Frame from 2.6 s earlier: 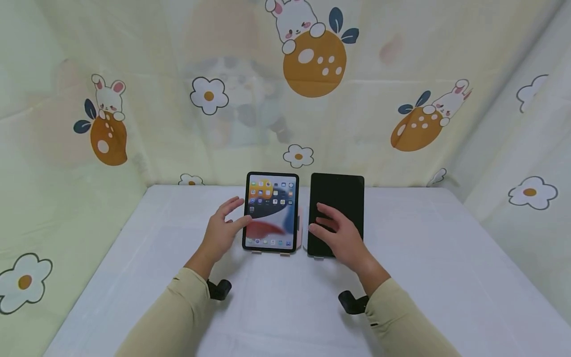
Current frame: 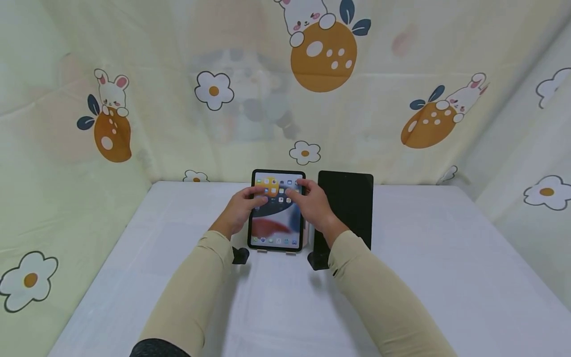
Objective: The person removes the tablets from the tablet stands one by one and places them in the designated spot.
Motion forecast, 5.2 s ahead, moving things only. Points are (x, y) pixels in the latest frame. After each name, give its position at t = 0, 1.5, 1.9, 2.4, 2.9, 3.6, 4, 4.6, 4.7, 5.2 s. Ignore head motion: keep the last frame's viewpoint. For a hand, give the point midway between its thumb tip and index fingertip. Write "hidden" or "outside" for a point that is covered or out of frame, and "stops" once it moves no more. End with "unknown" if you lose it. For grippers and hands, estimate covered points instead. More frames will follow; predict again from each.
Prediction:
tablet with lit screen: (277, 209) (270, 209) (274, 212) (269, 218) (259, 225) (245, 238) (236, 243) (225, 249) (224, 251) (220, 256)
left hand: (277, 193) (271, 191) (271, 194) (267, 199) (255, 204) (242, 214) (233, 219) (223, 225) (222, 226) (219, 232)
right hand: (301, 185) (303, 183) (305, 184) (303, 190) (295, 196) (282, 207) (273, 212) (263, 217) (262, 219) (259, 225)

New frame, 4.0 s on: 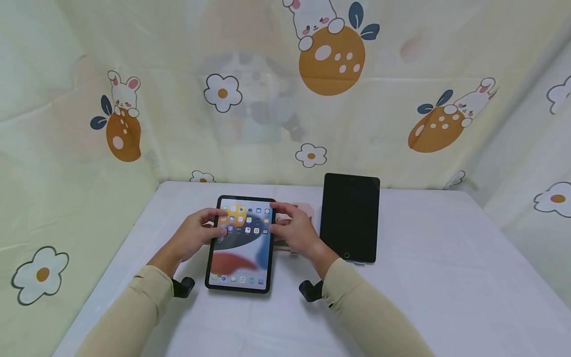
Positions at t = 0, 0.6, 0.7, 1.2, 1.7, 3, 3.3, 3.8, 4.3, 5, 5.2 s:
tablet with lit screen: (242, 243) (231, 249) (230, 251) (226, 256) (220, 261) (215, 260) (215, 261) (215, 262) (218, 264) stops
left hand: (240, 219) (229, 225) (228, 226) (225, 232) (220, 236) (215, 234) (215, 232) (213, 230) (215, 228) (232, 226) (240, 227)
right hand: (279, 213) (269, 218) (268, 220) (265, 227) (260, 232) (254, 233) (252, 233) (250, 235) (254, 235) (274, 229) (289, 227)

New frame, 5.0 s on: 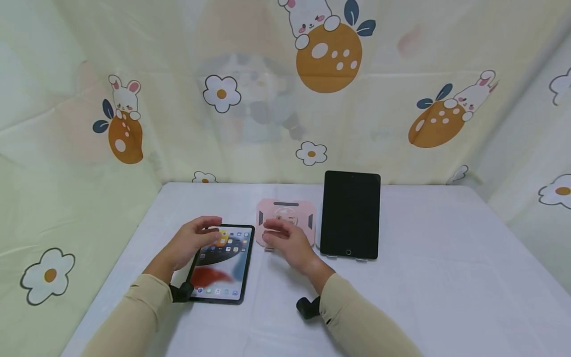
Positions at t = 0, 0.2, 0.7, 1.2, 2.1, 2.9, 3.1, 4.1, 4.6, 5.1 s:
left hand: (233, 225) (241, 226) (259, 225) (284, 223) (328, 204) (342, 191) (343, 190) stops
right hand: (275, 227) (289, 225) (327, 228) (364, 222) (394, 206) (385, 196) (382, 197) (376, 193) (379, 192) (381, 194)

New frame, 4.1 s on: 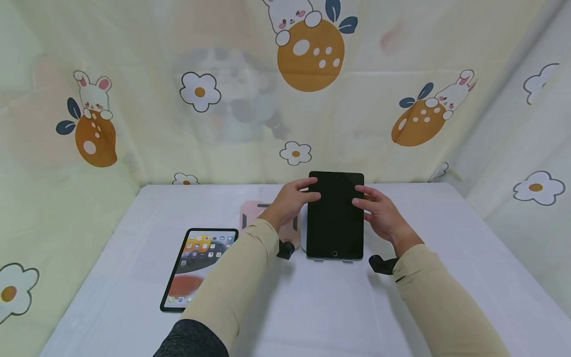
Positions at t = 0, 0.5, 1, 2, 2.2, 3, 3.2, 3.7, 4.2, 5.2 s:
black tablet with dark screen: (335, 215) (339, 215) (341, 218) (354, 237) (360, 246) (386, 267) (394, 267) (401, 273) (410, 273) (410, 276)
left hand: (328, 186) (330, 187) (330, 188) (339, 204) (345, 211) (369, 228) (375, 230) (382, 237) (388, 239) (388, 242)
right hand: (360, 192) (364, 191) (365, 194) (380, 207) (387, 215) (413, 233) (420, 234) (426, 239) (433, 240) (438, 243)

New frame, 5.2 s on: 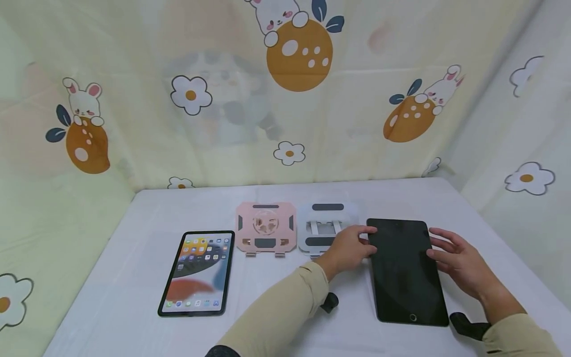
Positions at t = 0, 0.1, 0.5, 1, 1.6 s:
left hand: (383, 238) (382, 239) (382, 244) (385, 249) (388, 252)

